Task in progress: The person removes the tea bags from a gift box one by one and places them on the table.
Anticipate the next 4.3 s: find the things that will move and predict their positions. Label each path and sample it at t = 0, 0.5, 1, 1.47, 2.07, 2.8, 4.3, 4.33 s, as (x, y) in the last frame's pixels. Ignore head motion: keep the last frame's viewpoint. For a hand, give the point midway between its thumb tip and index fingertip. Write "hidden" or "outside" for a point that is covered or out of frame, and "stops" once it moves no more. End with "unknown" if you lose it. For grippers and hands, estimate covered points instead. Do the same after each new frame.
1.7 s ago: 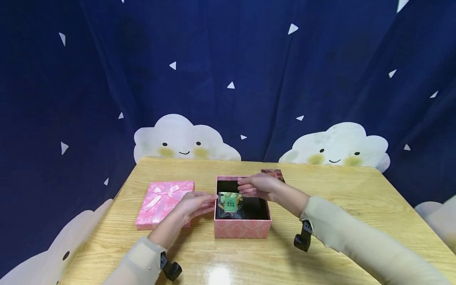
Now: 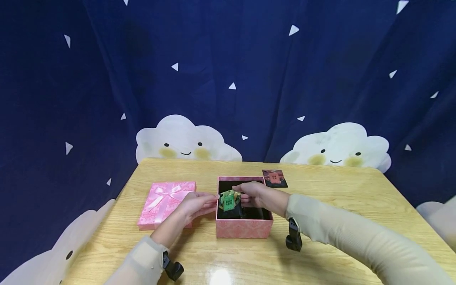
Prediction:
green-label tea bag: (229, 203) (226, 201) (226, 199) (232, 197) (243, 198) (252, 192) (281, 184) (282, 184)
right hand: (237, 189) (232, 195) (230, 198) (237, 194) (247, 193) (258, 190) (288, 183) (289, 183)

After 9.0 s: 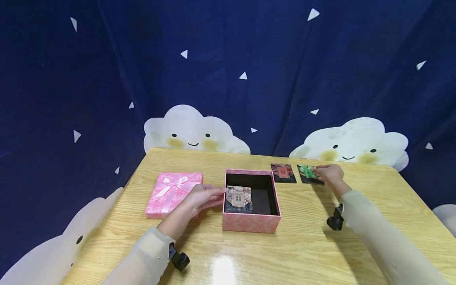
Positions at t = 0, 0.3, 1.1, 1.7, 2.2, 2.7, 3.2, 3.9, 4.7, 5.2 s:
right hand: (315, 169) (308, 169) (297, 174) (280, 173) (266, 171) (251, 174) (250, 183) (250, 187) (238, 182) (231, 189)

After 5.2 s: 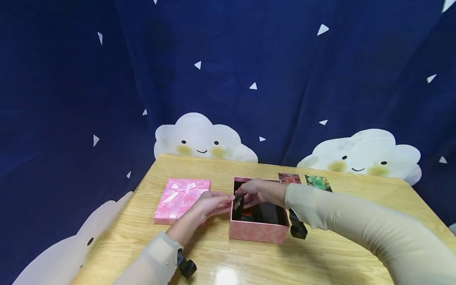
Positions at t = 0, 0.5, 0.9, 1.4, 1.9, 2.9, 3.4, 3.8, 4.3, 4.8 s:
beige-label tea bag: (238, 203) (241, 202) (248, 199) (256, 192) (262, 185) (290, 183) (302, 187) (302, 195) (302, 203) (296, 203)
right hand: (238, 195) (245, 195) (253, 193) (260, 188) (266, 181) (292, 178) (304, 181) unknown

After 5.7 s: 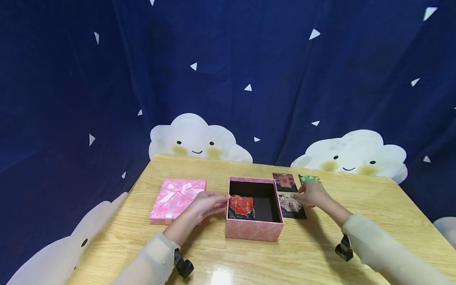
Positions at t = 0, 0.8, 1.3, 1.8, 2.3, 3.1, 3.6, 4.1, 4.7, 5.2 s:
bright red-label tea bag: (242, 207) (242, 207) (242, 207) (242, 207) (241, 207) (241, 207) (238, 200) (234, 200) (236, 199) (242, 198)
right hand: (297, 197) (277, 184) (260, 186) (250, 189) (250, 196) (251, 197) (245, 188) (236, 192) (236, 193) (245, 191)

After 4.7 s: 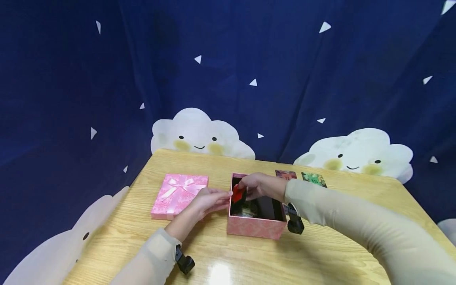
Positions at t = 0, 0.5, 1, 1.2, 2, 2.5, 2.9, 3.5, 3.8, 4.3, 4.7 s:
bright red-label tea bag: (239, 196) (245, 195) (257, 198) (265, 201) (301, 201) (314, 204) (318, 205) stops
right hand: (239, 190) (247, 188) (258, 189) (264, 191) (300, 192) (313, 196) unknown

